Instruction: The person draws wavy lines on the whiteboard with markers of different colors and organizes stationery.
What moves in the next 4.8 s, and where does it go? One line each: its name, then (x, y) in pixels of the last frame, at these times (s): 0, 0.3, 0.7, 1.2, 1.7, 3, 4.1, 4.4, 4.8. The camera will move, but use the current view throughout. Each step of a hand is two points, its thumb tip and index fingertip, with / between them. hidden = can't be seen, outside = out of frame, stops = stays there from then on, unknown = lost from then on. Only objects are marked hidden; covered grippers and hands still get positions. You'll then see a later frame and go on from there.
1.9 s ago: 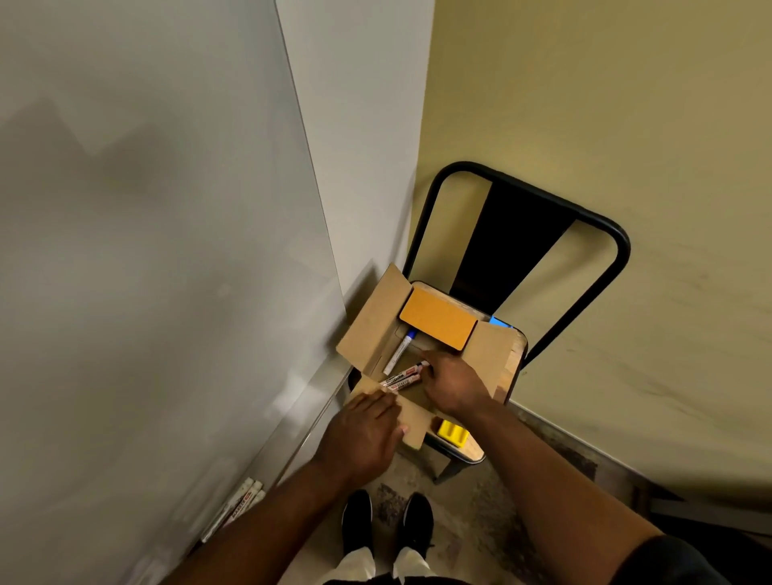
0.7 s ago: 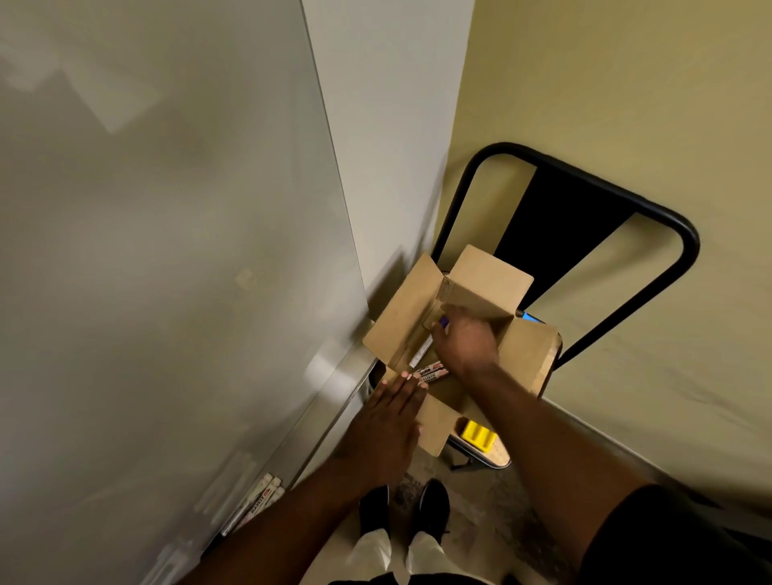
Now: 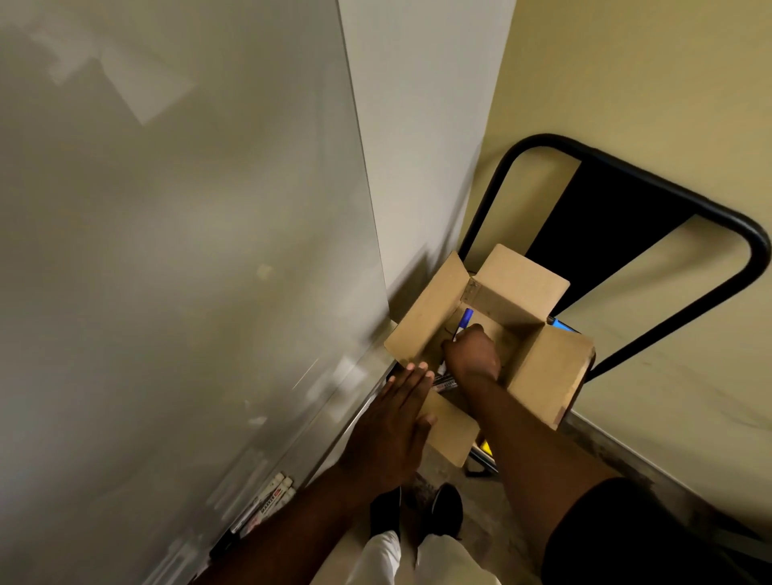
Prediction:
blue-capped marker with black and white barrel: (460, 330) (454, 340) (422, 359) (416, 358) (414, 358) (411, 352) (433, 349) (436, 382) (407, 452)
white marker with blue cap: (454, 386) (454, 386) (454, 386) (454, 386) hidden (426, 328) (444, 325) (441, 354) (410, 403)
white marker with black cap: (444, 382) (444, 382) (444, 382) (444, 382) hidden (448, 387) (451, 348) (455, 364) (426, 415)
left hand: (432, 409)/(429, 369) (444, 381)/(436, 342) (433, 355)/(436, 347) (425, 353)/(428, 348) (422, 354)/(424, 349) (429, 355)/(424, 349) (455, 347)/(447, 343) (457, 363)/(451, 355) (425, 414)/(420, 399)
right hand: (451, 344)/(462, 338) (448, 360)/(458, 350) (433, 371)/(427, 360) (453, 368)/(475, 346) (450, 369)/(467, 338) (464, 366)/(479, 349) (459, 322)/(478, 288) (452, 336)/(465, 302) (418, 376)/(415, 363)

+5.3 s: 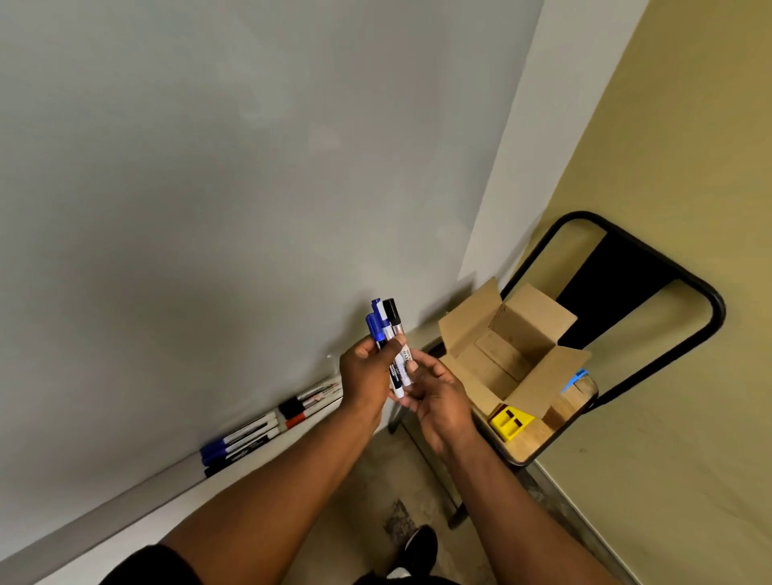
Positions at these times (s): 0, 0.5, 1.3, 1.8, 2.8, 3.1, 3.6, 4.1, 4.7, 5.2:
blue-capped marker with black and white barrel: (385, 355) (267, 450) (155, 508) (162, 504) (159, 504) (163, 502) (164, 501) (156, 504) stops
white marker with blue cap: (391, 340) (265, 437) (150, 499) (157, 492) stops
white marker with black cap: (401, 338) (279, 430) (159, 482) (163, 477) (152, 482) (157, 481) (158, 480) (155, 478) stops
left hand: (402, 341)/(400, 339) (251, 456)/(249, 449) (70, 530)/(90, 519) (82, 508)/(103, 511) (64, 515)/(91, 520) (67, 512)/(100, 513) (71, 511)/(104, 509) (68, 510)/(96, 506) (122, 533)/(116, 487) (259, 510)/(245, 451)
right hand: (408, 369)/(405, 358) (278, 485)/(282, 465) (169, 494)/(172, 480) (164, 479)/(168, 466) (164, 485)/(161, 470) (164, 482)/(164, 468) (165, 480)/(169, 465) (146, 486)/(161, 463) (142, 507)/(200, 449) (274, 481)/(319, 427)

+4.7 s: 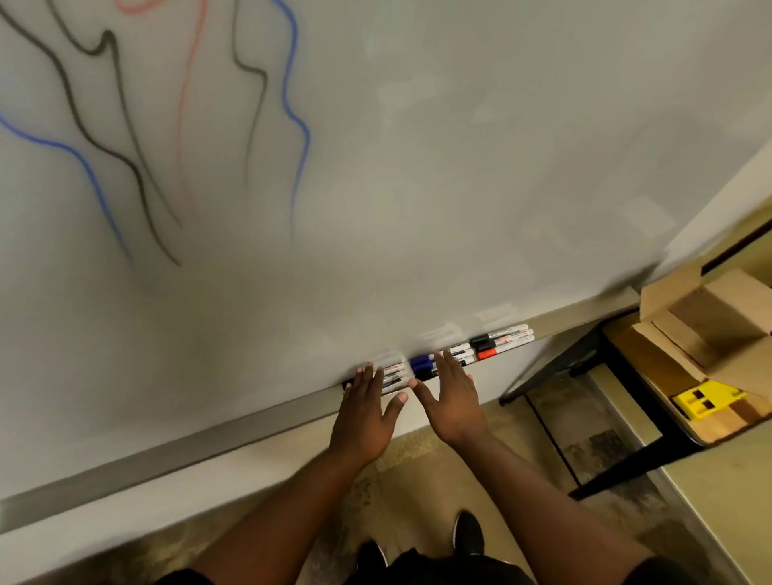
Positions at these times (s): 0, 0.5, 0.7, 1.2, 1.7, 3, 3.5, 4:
orange cardboard box: (709, 332) (709, 332) (709, 332) (709, 332) (709, 328) (704, 325) (694, 328) (696, 324)
left hand: (404, 394)/(381, 364) (505, 405)/(485, 358) (555, 398)/(536, 351) (652, 388)/(644, 350) (683, 356)/(687, 328) (683, 301)/(675, 267) (685, 352)/(676, 322) (710, 354)/(697, 318)
right hand: (415, 379)/(441, 351) (518, 386)/(547, 354) (575, 379)/(604, 351) (706, 358)/(738, 340) (760, 337)/outside (694, 330)/(717, 325) (705, 345)/(715, 331) (744, 347)/(752, 329)

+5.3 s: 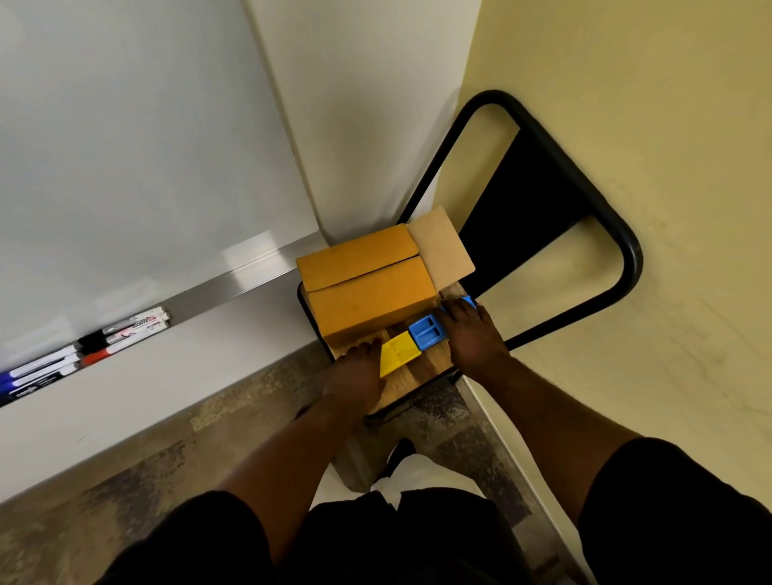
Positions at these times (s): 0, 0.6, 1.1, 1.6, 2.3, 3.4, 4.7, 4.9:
yellow whiteboard eraser: (393, 355) (344, 405) (202, 451) outside outside outside outside outside
blue whiteboard eraser: (439, 326) (419, 354) (315, 371) (143, 433) outside outside outside outside
left hand: (385, 379)/(377, 337) (344, 409)/(340, 367) (240, 442)/(228, 394) (61, 513)/(48, 462) outside outside outside outside
right hand: (456, 345)/(438, 305) (439, 378)/(421, 340) (335, 388)/(310, 354) (166, 442)/(136, 408) outside outside outside outside

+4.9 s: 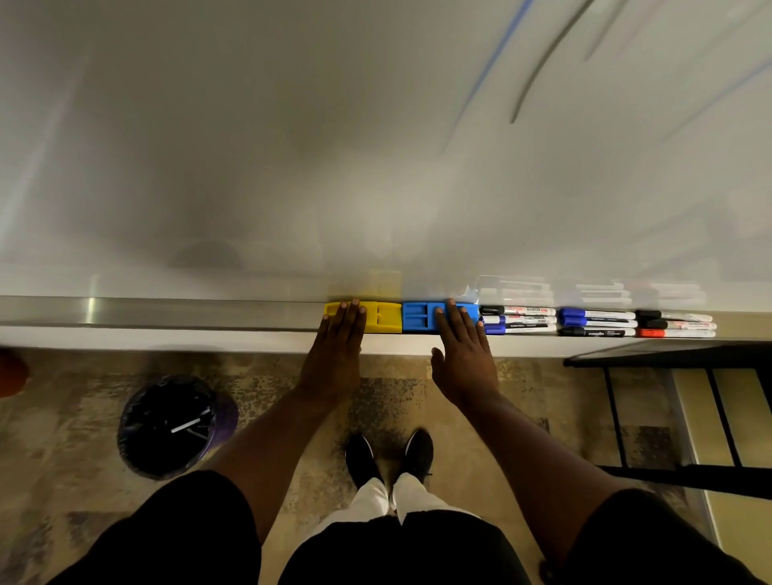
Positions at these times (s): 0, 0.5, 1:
left hand: (353, 356)/(357, 311) (364, 361)/(359, 310) (368, 363)/(354, 314)

